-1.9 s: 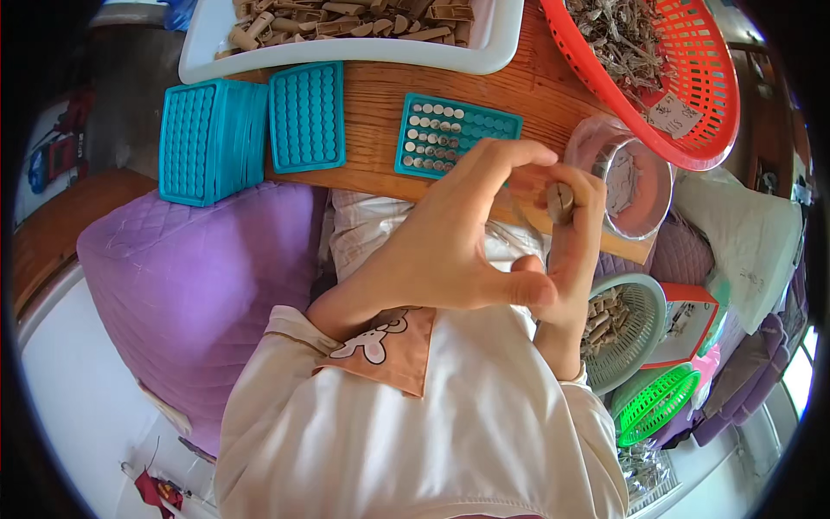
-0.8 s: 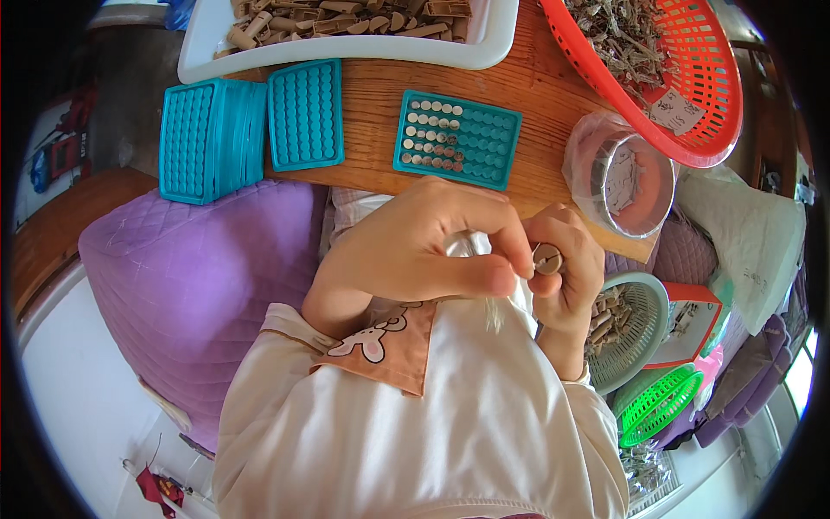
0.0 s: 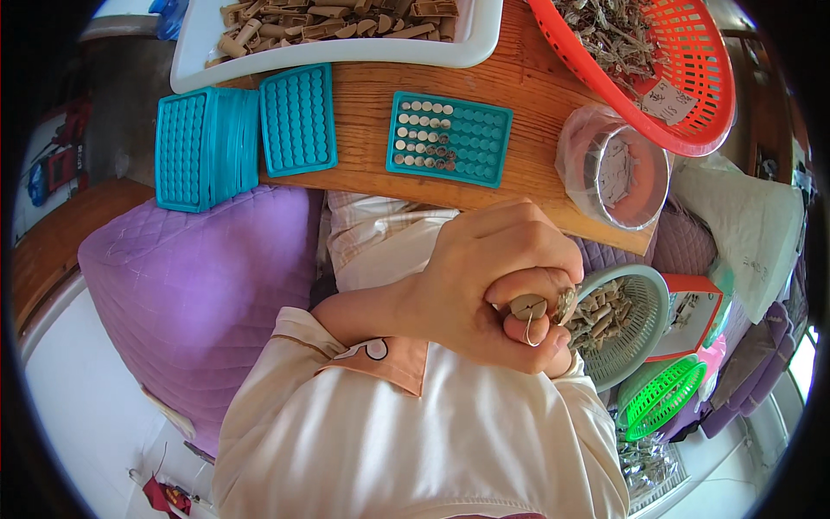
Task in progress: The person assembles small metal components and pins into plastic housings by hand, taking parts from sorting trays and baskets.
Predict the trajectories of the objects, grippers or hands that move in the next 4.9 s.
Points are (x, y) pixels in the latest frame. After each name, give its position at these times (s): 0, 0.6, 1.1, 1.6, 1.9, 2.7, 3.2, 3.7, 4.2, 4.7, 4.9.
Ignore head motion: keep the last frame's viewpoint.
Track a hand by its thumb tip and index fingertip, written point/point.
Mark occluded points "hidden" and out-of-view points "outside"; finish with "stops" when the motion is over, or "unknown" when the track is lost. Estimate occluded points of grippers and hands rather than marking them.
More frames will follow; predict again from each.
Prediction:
tan cork-shaped light with wire bundle: (528, 308) (572, 272) hidden hidden hidden hidden hidden hidden hidden hidden hidden
tan plastic housing half: hidden hidden hidden hidden hidden (516, 120) (442, 138) (436, 156) (446, 165) (474, 154) (471, 157)
LED module with silver wire bundle: hidden hidden hidden hidden (698, 65) (575, 129) (513, 132) (510, 158) (525, 170) (504, 170) (495, 171)
left hand: (556, 320)/(565, 282) (578, 342)/(606, 229) (426, 5)/outside (440, 3)/(449, 0) outside (570, 140)/(576, 87) (510, 158)/(495, 122) (508, 183)/(489, 142) (504, 196)/(500, 151) (492, 194)/(481, 108) (491, 207)/(485, 120)
right hand: (527, 306)/(484, 246) (578, 296)/(535, 263) (641, 313)/(634, 294) (616, 64)/(623, 48) (713, 41)/(697, 25) (591, 123)/(606, 104) (520, 153)/(532, 124) (513, 180)/(525, 146) (516, 189)/(544, 161) (508, 185)/(527, 173) (497, 190)/(515, 179)

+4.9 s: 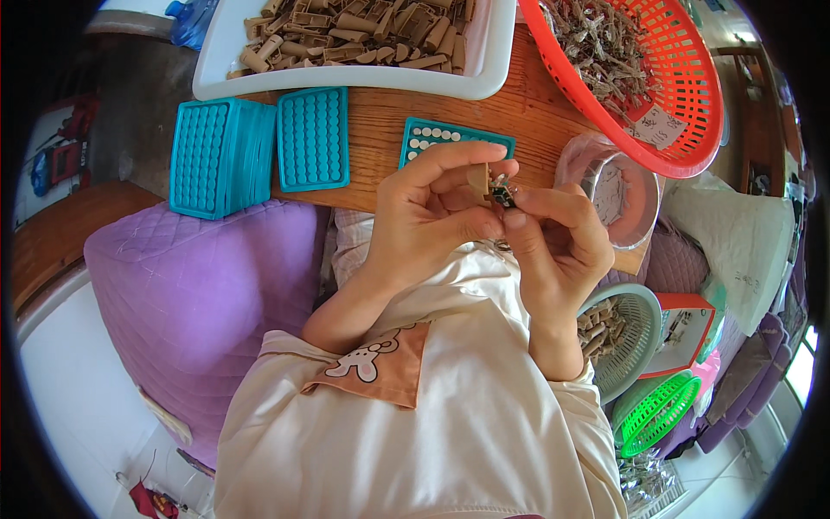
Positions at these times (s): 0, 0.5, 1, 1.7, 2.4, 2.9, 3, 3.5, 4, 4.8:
tan plastic housing half: (481, 182) (483, 176) (464, 161) (446, 156) (462, 172) (392, 167) (391, 172) (405, 181) (426, 200) (420, 198)
LED module with silver wire bundle: (502, 195) (492, 190) (464, 156) (441, 151) (466, 175) (391, 158) (391, 162) (404, 173) (427, 190) (420, 186)
left hand: (498, 228)/(495, 149) (500, 221)/(502, 145) (461, 164)/(467, 122) (428, 152)/(438, 120) (463, 183)/(464, 143) (388, 158)/(397, 133) (387, 161)/(397, 138) (402, 173)/(412, 149) (425, 197)/(436, 166) (421, 188)/(436, 173)
right hand: (503, 212)/(520, 202) (505, 200)/(510, 192) (489, 197)/(508, 164) (479, 196)/(494, 138) (471, 192)/(486, 139) (489, 154)/(493, 128) (483, 148)/(486, 126) (466, 180)/(476, 146) (485, 180)/(476, 159) (482, 194)/(488, 172)

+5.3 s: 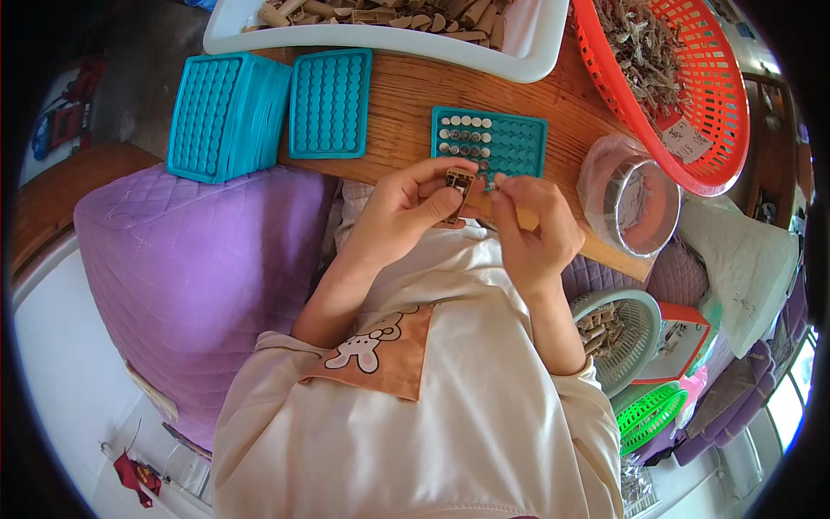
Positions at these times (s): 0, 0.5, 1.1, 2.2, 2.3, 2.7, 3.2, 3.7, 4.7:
tan plastic housing half: (455, 193) (435, 178) (456, 190) (456, 190) (445, 189) (451, 192) (427, 132) (442, 47) (594, 71)
LED module with silver wire bundle: (459, 182) (436, 166) (459, 180) (456, 193) (445, 192) (451, 193) (423, 121) (431, 37) (605, 80)
tan plastic housing cover: hidden hidden hidden hidden hidden hidden (490, 104) (472, 181) (604, 97)
left hand: (458, 193)/(471, 168) (439, 172)/(455, 156) (459, 187)/(470, 164) (454, 202)/(474, 185) (446, 201)/(467, 183) (450, 198)/(471, 176) (420, 118)/(435, 96) (437, 40)/(420, 17) (604, 102)/(588, 38)
right hand: (498, 191)/(509, 185) (492, 183)/(512, 161) (504, 186)/(521, 170) outside outside outside (508, 79)/(506, 55) (482, 194)/(491, 144) (599, 130)/(612, 96)

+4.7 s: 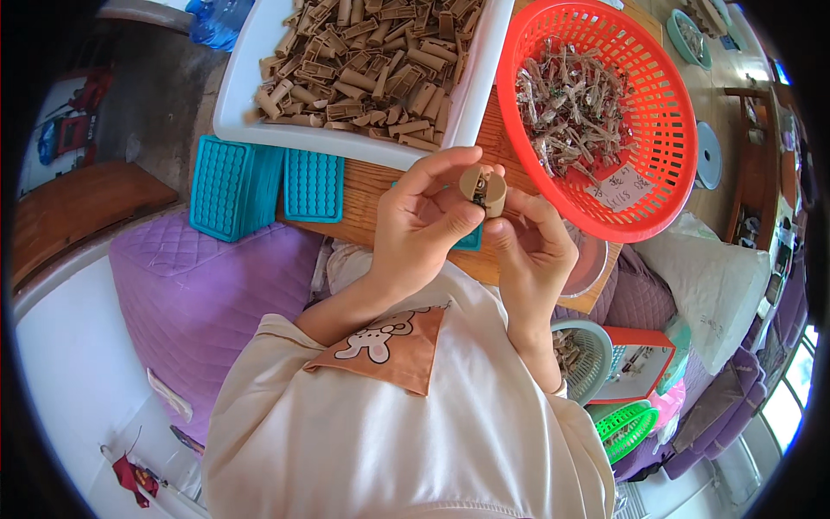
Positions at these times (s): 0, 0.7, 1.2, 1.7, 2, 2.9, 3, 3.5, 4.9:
tan plastic housing half: (473, 186) (472, 202) (430, 190) (456, 201) (462, 212) (486, 234) (486, 235) (482, 237) (495, 256)
tan plastic housing cover: (494, 193) (472, 216) (434, 198) (459, 208) (466, 215) (488, 237) (489, 238) (484, 239) (503, 257)
left hand: (476, 210)/(475, 155) (482, 222)/(482, 184) (430, 198)/(455, 174) (440, 192)/(470, 175) (445, 196)/(472, 184) (470, 205)/(500, 212) (472, 206)/(502, 214) (476, 213)/(498, 219) (468, 326)/(461, 263)
right hand: (486, 221)/(502, 191) (458, 225)/(471, 203) (484, 258)/(498, 225) (556, 244)/(562, 226) (565, 247)/(568, 235) (509, 214)/(513, 210) (507, 218)/(511, 214) (500, 222)/(502, 218) (519, 273)/(475, 243)

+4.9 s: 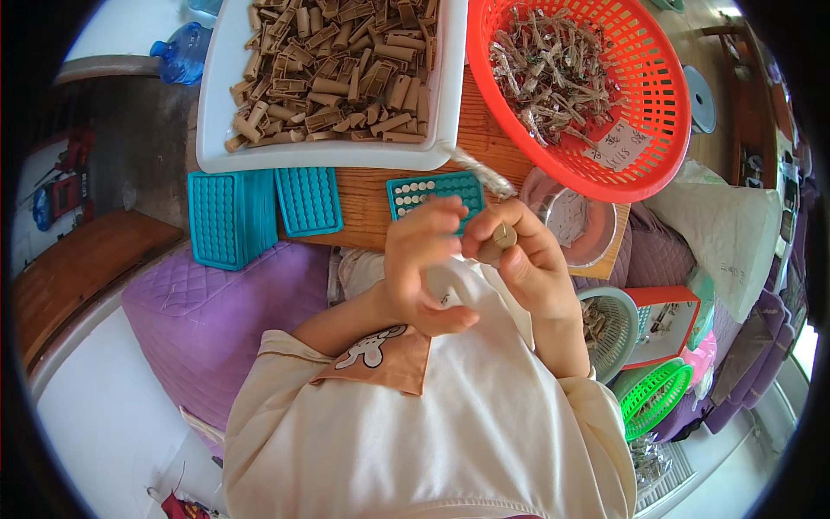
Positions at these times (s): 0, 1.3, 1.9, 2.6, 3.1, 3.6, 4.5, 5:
tan plastic housing half: hidden hidden hidden hidden hidden hidden (412, 147) (424, 179)
LED module with silver wire bundle: hidden hidden hidden (635, 94) (622, 106) (621, 41) (486, 164) (447, 191)
left hand: (482, 315)/(463, 253) (390, 82)/(394, 68) (370, 90)/(357, 81) (362, 129)/(385, 114) (373, 115)/(385, 101) (371, 110)/(373, 101) (418, 179)/(404, 97) (444, 226)/(425, 144)
right hand: (523, 255)/(474, 230) (591, 260)/(594, 232) (572, 99)/(572, 84) (659, 99)/(660, 90) (628, 116)/(624, 108) (626, 34)/(623, 29) (494, 186)/(501, 144) (450, 207)/(464, 193)

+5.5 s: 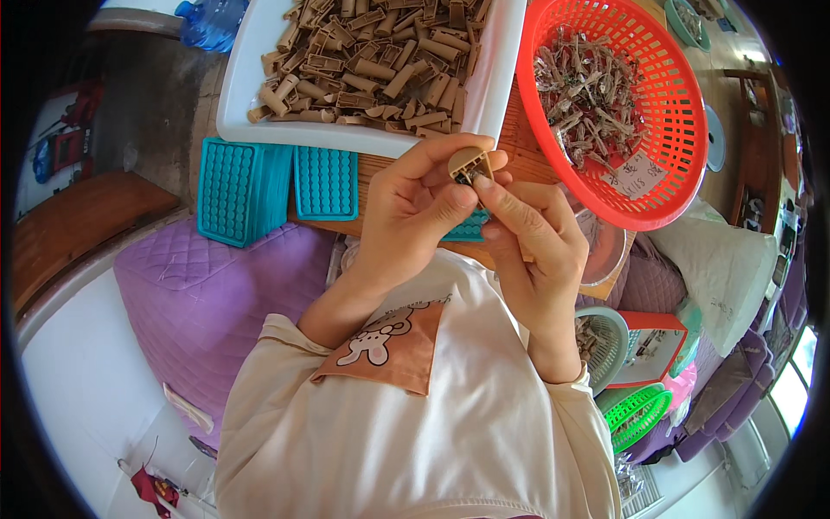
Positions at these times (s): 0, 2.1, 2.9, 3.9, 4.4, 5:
tan plastic housing half: (469, 166) (415, 219) (438, 222) (424, 227) (419, 227) (432, 236)
LED module with silver wire bundle: (472, 178) (415, 210) (438, 214) (425, 215) (419, 215) (433, 224)
left hand: (473, 194)/(479, 136) (412, 215)/(419, 189) (438, 220)/(447, 199) (427, 221)/(440, 203) (421, 223)/(430, 203) (435, 231)/(445, 216)
right hand: (486, 222)/(485, 185) (465, 219)/(474, 204) (450, 228)/(457, 217) (475, 218)/(485, 200) (471, 210)/(478, 202) (456, 235)/(458, 224)

